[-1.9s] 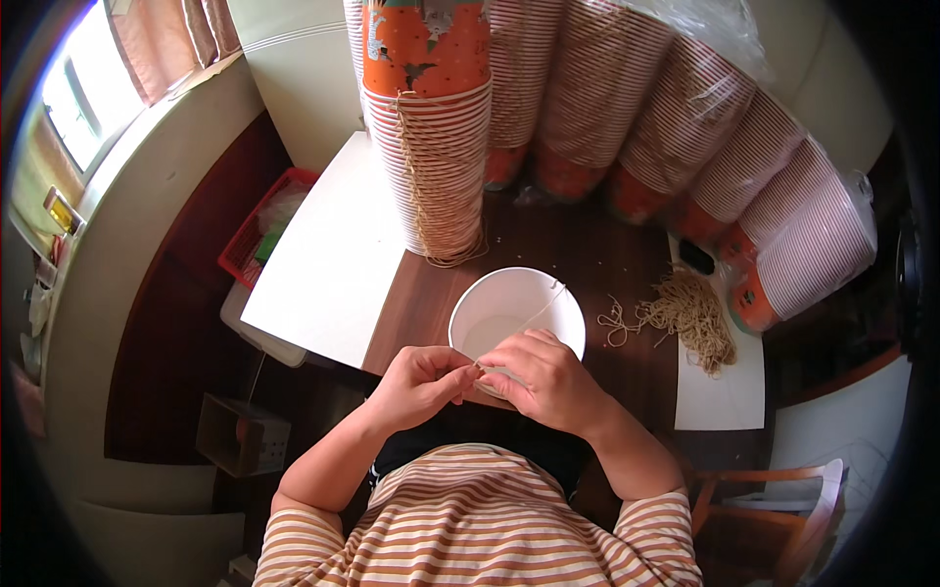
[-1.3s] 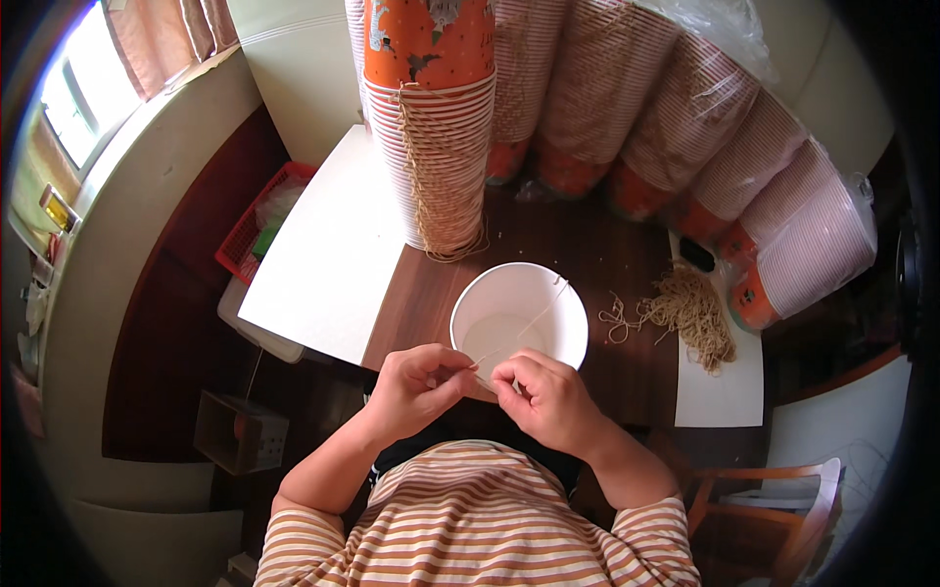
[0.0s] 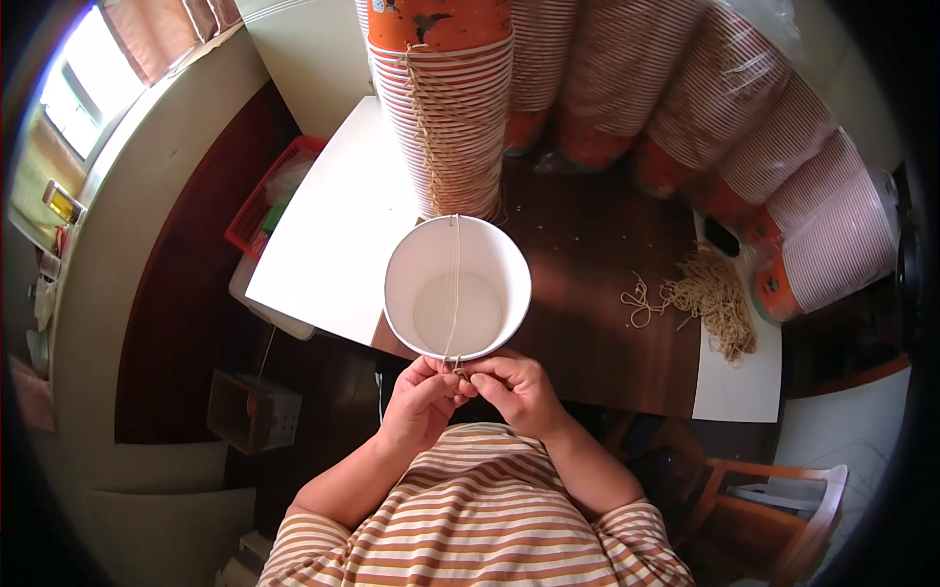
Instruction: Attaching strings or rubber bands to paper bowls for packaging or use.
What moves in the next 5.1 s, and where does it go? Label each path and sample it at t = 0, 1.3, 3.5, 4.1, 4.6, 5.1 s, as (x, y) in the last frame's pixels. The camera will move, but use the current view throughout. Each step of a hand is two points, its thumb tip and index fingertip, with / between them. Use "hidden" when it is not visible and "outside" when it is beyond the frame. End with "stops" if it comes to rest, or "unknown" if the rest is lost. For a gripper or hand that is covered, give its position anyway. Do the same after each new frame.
beige twine string: (455, 305) (453, 308) (435, 313) (432, 314) stops

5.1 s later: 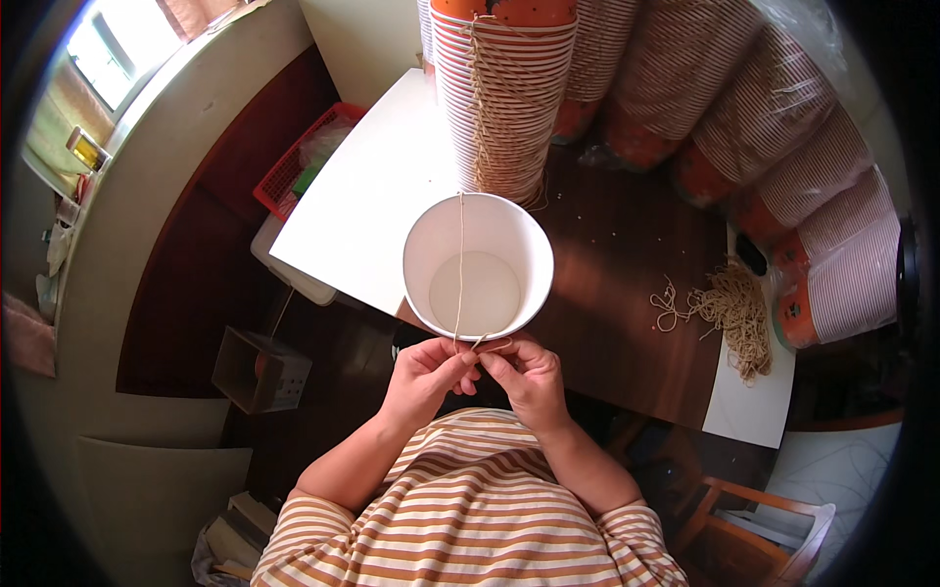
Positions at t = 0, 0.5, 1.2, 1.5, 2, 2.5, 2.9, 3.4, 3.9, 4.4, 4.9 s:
beige twine string: (461, 289) (460, 289) (462, 289) (462, 289) (461, 291) (460, 295) (425, 308) (428, 296) (441, 298) (449, 296) (450, 292)
left hand: (466, 352)/(472, 358) (459, 353)/(470, 358) (472, 361)/(477, 364) (472, 360)/(476, 362) (469, 367)/(470, 370) (463, 377)/(460, 378) (415, 356)/(418, 365) (470, 364)/(479, 339) (472, 359)/(476, 344) (473, 365)/(478, 351) (475, 361)/(474, 358)
right hand: (485, 358)/(480, 349) (489, 352)/(482, 347) (490, 351)/(485, 347) (486, 351)/(484, 346) (488, 353)/(484, 347) (479, 364)/(473, 362) (505, 334)/(496, 339) (495, 337)/(487, 341) (496, 341)/(487, 337) (485, 347)/(482, 342) (483, 333)/(479, 336)

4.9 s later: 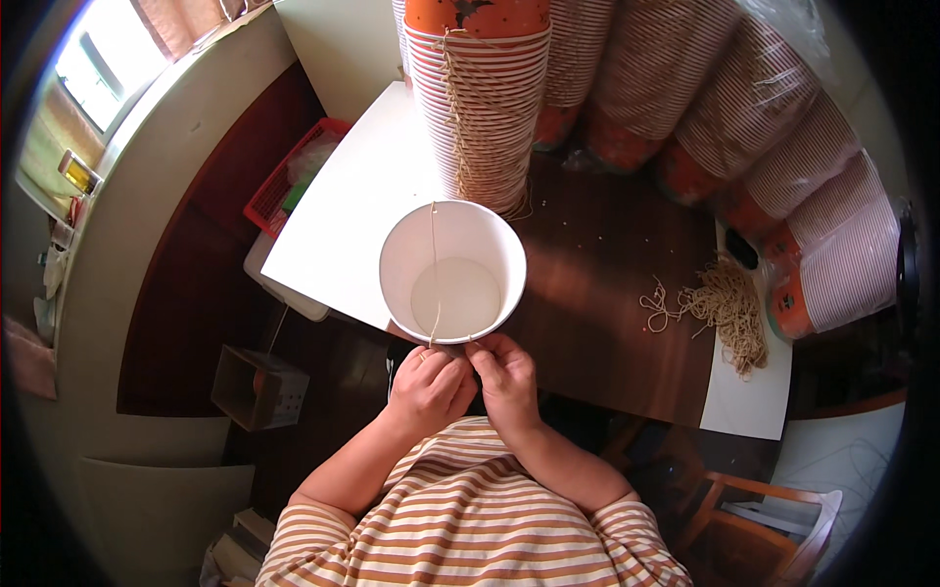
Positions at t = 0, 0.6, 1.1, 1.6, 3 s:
orange paper bowl with white inside: (452, 276) (451, 257) (453, 252) (500, 338) (587, 283)
beige twine string: (438, 305) (441, 294) (442, 291) (488, 340) hidden
left hand: (466, 371)/(464, 369) (474, 372)/(472, 361) (403, 274)/(366, 238) (433, 292)/(444, 259) (533, 285)/(530, 289)
right hand: (472, 343)/(469, 347) (471, 323)/(466, 328) (520, 318)/(509, 312) (587, 337)/(571, 327) (588, 361)/(605, 353)

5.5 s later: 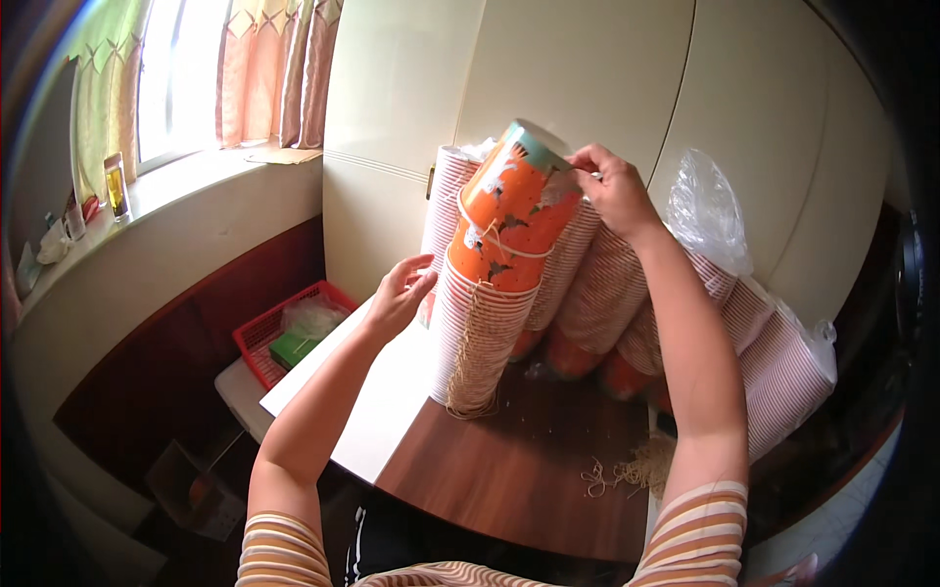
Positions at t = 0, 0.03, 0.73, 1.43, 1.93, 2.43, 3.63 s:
orange paper bowl with white inside: (519, 191) (516, 194) (506, 226) stops
beige twine string: (482, 236) (483, 240) (483, 277) stops
left hand: (434, 280)/(432, 264) (436, 274)/(434, 258) (457, 262)/(449, 243) (460, 263)/(451, 244) (460, 264)/(449, 244) (450, 358)/(446, 336) (417, 311)/(421, 307)
right hand: (585, 171)/(584, 163) (575, 170)/(575, 162) (546, 197)/(550, 192) (547, 200)/(549, 197) (546, 206)/(548, 201) (532, 318)/(544, 305) (560, 290)/(553, 290)

